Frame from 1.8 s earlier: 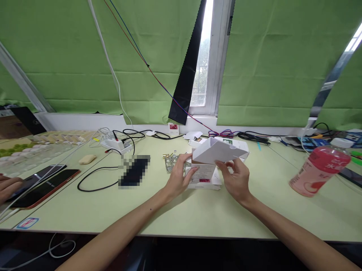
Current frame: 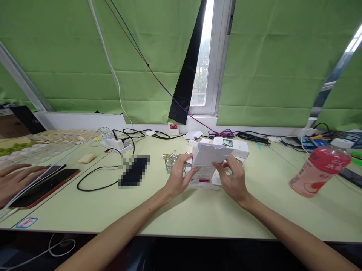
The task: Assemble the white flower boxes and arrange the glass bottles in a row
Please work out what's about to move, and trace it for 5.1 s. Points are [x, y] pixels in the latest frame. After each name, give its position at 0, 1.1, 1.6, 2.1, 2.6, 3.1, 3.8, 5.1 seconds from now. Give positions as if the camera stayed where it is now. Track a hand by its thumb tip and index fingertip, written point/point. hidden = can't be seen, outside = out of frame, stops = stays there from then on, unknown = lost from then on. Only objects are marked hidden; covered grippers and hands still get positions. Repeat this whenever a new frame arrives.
white cardboard box insert: [212, 154] [208, 157] [206, 157] [206, 158] [207, 159] stops

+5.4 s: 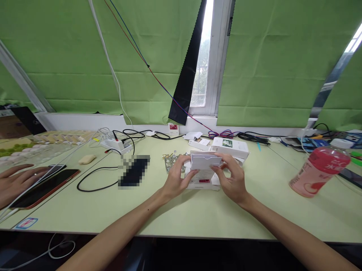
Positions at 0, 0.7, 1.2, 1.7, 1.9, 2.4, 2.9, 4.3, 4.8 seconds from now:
right hand: [214, 165]/[214, 155] [214, 166]/[212, 157] [215, 165]/[213, 156] [216, 165]/[212, 160] [215, 165]/[212, 160] [216, 166]/[212, 161] [216, 165]/[214, 167] [215, 166]/[211, 169] [214, 167]/[210, 169]

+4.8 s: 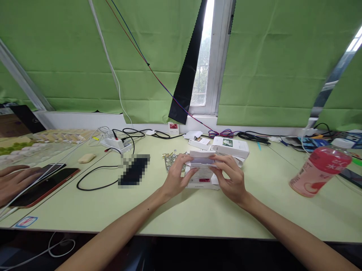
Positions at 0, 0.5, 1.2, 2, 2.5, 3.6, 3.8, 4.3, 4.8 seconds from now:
left hand: [195, 168]/[194, 160] [195, 168]/[196, 163] [192, 168]/[198, 165] [191, 166]/[198, 162] [191, 165]/[198, 160] [193, 166]/[197, 160] [193, 167]/[197, 161] [192, 170]/[197, 160] [202, 179]/[205, 167]
right hand: [214, 166]/[210, 169] [214, 167]/[210, 167] [215, 168]/[210, 166] [218, 169]/[208, 164] [216, 169]/[208, 161] [216, 169]/[209, 157] [217, 169]/[210, 157] [220, 168]/[209, 160] [223, 167]/[214, 172]

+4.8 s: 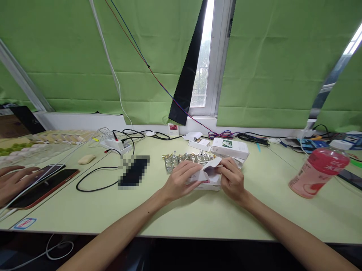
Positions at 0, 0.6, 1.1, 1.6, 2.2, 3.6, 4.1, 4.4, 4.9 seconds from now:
left hand: [202, 180]/[205, 168] [204, 184]/[209, 176] [204, 183]/[210, 179] [200, 179]/[207, 176] [192, 164]/[196, 162] unknown
right hand: [223, 168]/[214, 173] [231, 168]/[224, 176] [226, 170]/[220, 178] [215, 187]/[209, 195] [201, 203]/[201, 210] stops

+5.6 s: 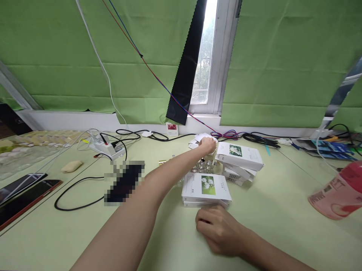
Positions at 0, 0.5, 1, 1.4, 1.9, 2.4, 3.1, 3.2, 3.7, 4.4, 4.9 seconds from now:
white cardboard box insert: [205, 139] [206, 139] [207, 140] [210, 135] [203, 125] [211, 165] [206, 172] [206, 172] [209, 173] [208, 174] [203, 184]
flat white cardboard blank: [198, 146] [198, 145] [198, 143] [203, 143] [198, 144] [199, 220] [199, 211] stops
left hand: [210, 149]/[212, 148] [212, 150]/[211, 146] [213, 146]/[212, 143] [204, 140]/[205, 136] [187, 135]/[190, 141] [187, 177]/[200, 171] [189, 180]/[196, 170] [190, 181]/[196, 169] [189, 188]/[200, 171] [188, 187]/[197, 170] [186, 187]/[193, 174]
right hand: [206, 229]/[204, 237] [206, 228]/[204, 236] [207, 229]/[204, 237] [205, 227]/[204, 236] [204, 227]/[204, 237] [205, 227]/[204, 237] [205, 226]/[205, 236] [205, 226]/[205, 237] [205, 226]/[205, 236] [212, 228]/[201, 238] [222, 209]/[222, 210]

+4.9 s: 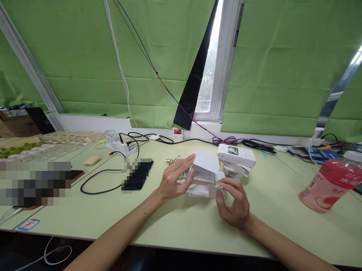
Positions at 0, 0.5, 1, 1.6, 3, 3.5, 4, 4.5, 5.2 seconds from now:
white cardboard box insert: [205, 165] [210, 167] [215, 166] [221, 167] [215, 163] [210, 167] stops
left hand: [192, 173]/[198, 159] [194, 181]/[205, 169] [196, 188]/[208, 172] [186, 169]/[195, 158] [201, 177]/[196, 158] [202, 178]/[195, 167] [202, 176]/[193, 174] [202, 175]/[195, 174] [200, 176]/[197, 168]
right hand: [220, 190]/[219, 185] [218, 183]/[221, 167] [227, 177]/[222, 162] [235, 172]/[231, 163] [228, 170]/[224, 176] [225, 174]/[220, 178] [230, 174]/[224, 163] [226, 180]/[229, 162] [226, 179]/[226, 163]

